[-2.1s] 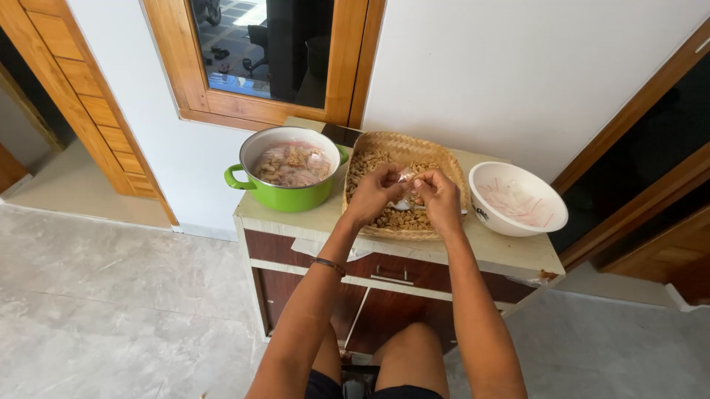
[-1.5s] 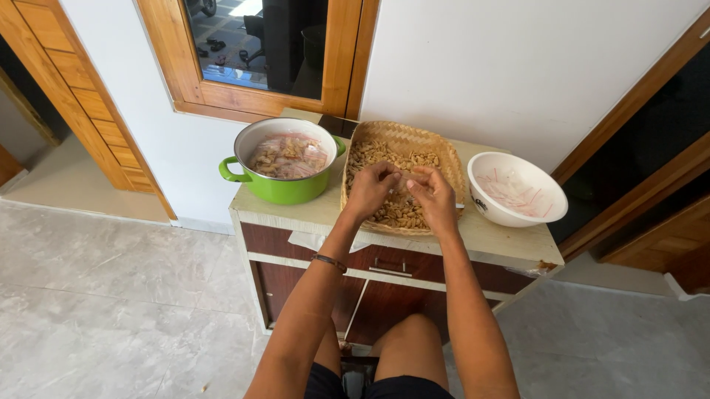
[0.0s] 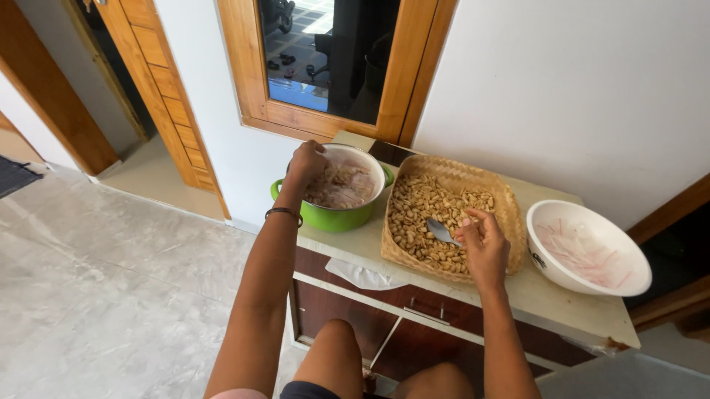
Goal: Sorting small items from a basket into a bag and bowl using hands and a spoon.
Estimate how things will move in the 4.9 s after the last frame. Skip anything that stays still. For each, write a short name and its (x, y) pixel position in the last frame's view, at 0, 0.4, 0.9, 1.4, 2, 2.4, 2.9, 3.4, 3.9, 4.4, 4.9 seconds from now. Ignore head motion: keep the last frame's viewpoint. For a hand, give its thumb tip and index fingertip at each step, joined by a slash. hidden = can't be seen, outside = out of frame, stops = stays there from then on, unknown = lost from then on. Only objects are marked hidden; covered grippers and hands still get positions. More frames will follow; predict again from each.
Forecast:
metal spoon: (449, 238) (449, 238) (449, 238) (449, 238) (449, 238) (451, 240) (462, 236) (470, 238) stops
small clear plastic bag: hidden hidden hidden hidden hidden hidden hidden hidden (571, 239) (601, 221) (461, 217)
left hand: (324, 164)/(322, 152) (318, 159)/(322, 156) (348, 182)/(347, 172) (346, 186)/(340, 175) (343, 178)/(339, 178) (357, 188)/(362, 175) (355, 173)/(357, 163) (449, 224)/(453, 214) (445, 236)/(445, 223) (446, 235)/(445, 223) (457, 229)/(450, 198)
right hand: (469, 219)/(467, 211) (465, 219)/(464, 211) (462, 219)/(461, 210) (461, 221)/(458, 213) (464, 225)/(463, 218) (470, 254)/(466, 254) (468, 249)/(468, 252) (559, 237)/(559, 226) (582, 243)/(571, 238) (613, 231)/(621, 212) (468, 220)/(477, 199)

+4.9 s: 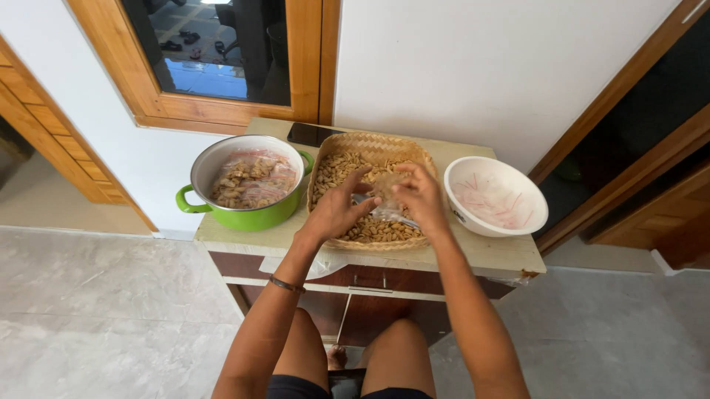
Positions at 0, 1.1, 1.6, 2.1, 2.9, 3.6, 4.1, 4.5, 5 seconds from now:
small clear plastic bag: (386, 186) (380, 203) (378, 197) (378, 200) (381, 206) (378, 195) stops
left hand: (381, 200)/(371, 170) (381, 218)/(377, 206) (376, 198)/(369, 205) (371, 195)/(365, 201) (386, 222)/(386, 201) (370, 193)/(374, 196) (382, 221)/(387, 184) (384, 214)/(384, 189) (383, 212)/(383, 189)
right hand: (393, 188)/(398, 166) (385, 200)/(387, 179) (379, 198)/(385, 180) (383, 205)/(377, 189) (387, 198)/(385, 194) (385, 198)/(382, 193) (385, 195)/(378, 200) (382, 196)/(376, 202) (385, 191)/(375, 200)

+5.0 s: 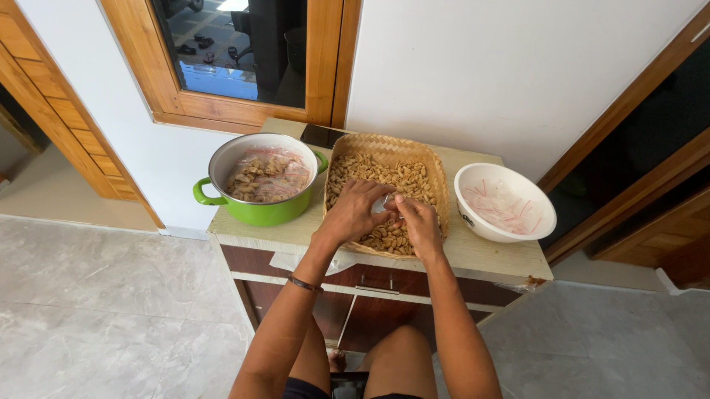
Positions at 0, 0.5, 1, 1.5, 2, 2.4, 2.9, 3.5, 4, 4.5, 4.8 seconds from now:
metal spoon: (380, 206) (380, 206) (380, 206) (380, 206) (380, 206) (392, 217) (394, 202) (401, 213) (397, 202) (433, 171) (422, 174)
small clear plastic bag: (389, 203) (386, 205) (393, 207) (391, 208) (388, 199) (365, 178) (365, 174) (359, 169) (358, 171) (364, 179) (370, 187)
left hand: (393, 214)/(394, 192) (394, 217)/(395, 198) (398, 219)/(396, 207) (392, 220)/(392, 209) (392, 206)/(392, 182) (378, 187)/(365, 160) (375, 180)/(362, 157) (371, 177)/(357, 157) (368, 176)/(355, 158) (379, 191)/(367, 164) (385, 203)/(379, 173)
right hand: (396, 194)/(385, 203) (392, 197)/(383, 201) (398, 197)/(387, 206) (398, 197)/(386, 208) (408, 190)/(399, 197) (412, 218)/(413, 221) (415, 211)/(415, 208) (429, 183)/(420, 197) (425, 185)/(412, 193) (477, 149)/(461, 161) (454, 135)/(441, 154)

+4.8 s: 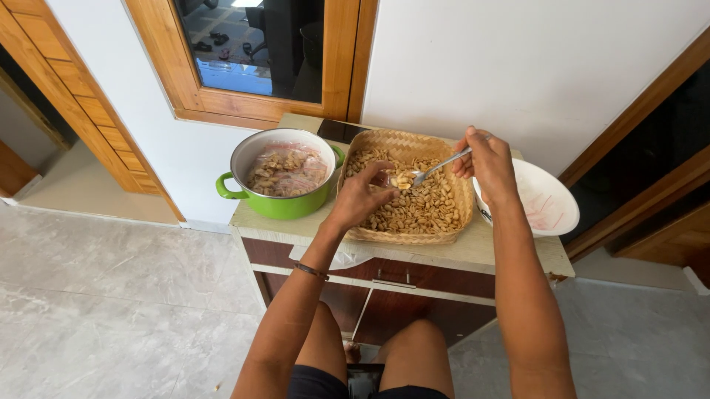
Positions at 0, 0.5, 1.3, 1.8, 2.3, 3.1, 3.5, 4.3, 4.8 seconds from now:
metal spoon: (437, 167) (423, 159) (435, 186) (421, 188) (434, 158) (430, 168) (410, 212) stops
small clear plastic bag: (385, 181) (387, 182) (383, 173) (377, 170) (380, 174) (381, 174) (383, 173) (394, 188) (397, 191)
left hand: (399, 197)/(393, 167) (398, 193)/(391, 168) (396, 187)/(389, 156) (390, 179)/(377, 152) (393, 183)/(382, 158) (393, 184)/(381, 159) (395, 186)/(383, 157) (400, 196)/(399, 173) (396, 189)/(397, 173)
right hand: (470, 128)/(457, 147) (447, 129)/(436, 147) (457, 161)/(448, 175) (448, 170)/(435, 180) (473, 132)/(457, 144) (469, 160)/(454, 165) (450, 196)/(455, 189) (396, 199)/(401, 169) (397, 199)/(402, 173)

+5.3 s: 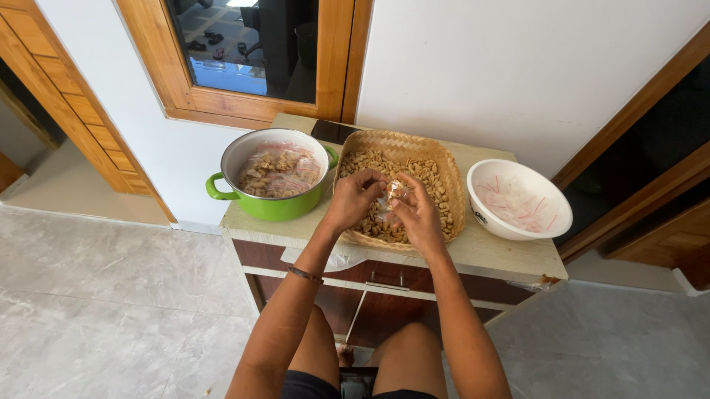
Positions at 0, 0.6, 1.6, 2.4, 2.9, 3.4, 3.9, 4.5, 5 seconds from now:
small clear plastic bag: (392, 195) (392, 199) (404, 201) (400, 201) (398, 204) (401, 205) (402, 203) (400, 199) (404, 198)
left hand: (384, 185)/(387, 182) (392, 185)/(396, 183) (392, 199)/(397, 181) stops
right hand: (395, 202)/(400, 174) (387, 207)/(386, 201) (416, 193)/(421, 193) (402, 202)/(406, 199) (399, 202)/(399, 203) (402, 204)/(410, 208) (413, 199)/(420, 204) (403, 203)/(410, 196) (405, 202)/(407, 202)

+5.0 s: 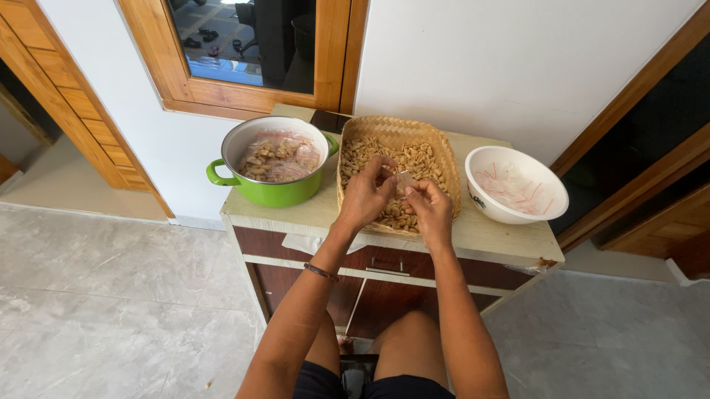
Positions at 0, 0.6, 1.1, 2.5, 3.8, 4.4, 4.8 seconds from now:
small clear plastic bag: (405, 183) (405, 186) (406, 186) (280, 147) hidden hidden hidden
small clear plastic bag: hidden hidden hidden hidden hidden (506, 176) (527, 152)
left hand: (394, 180)/(395, 167) (399, 185)/(403, 182) (398, 186)/(402, 184) (282, 133)/(284, 131) (315, 173)/(302, 154) (319, 175)/(306, 153) (327, 160)/(312, 145)
right hand: (406, 187)/(407, 188) (406, 188)/(406, 187) (406, 189)/(406, 190) (373, 204)/(376, 195) (505, 165)/(505, 159) (511, 174)/(507, 174) (540, 144)/(536, 143)

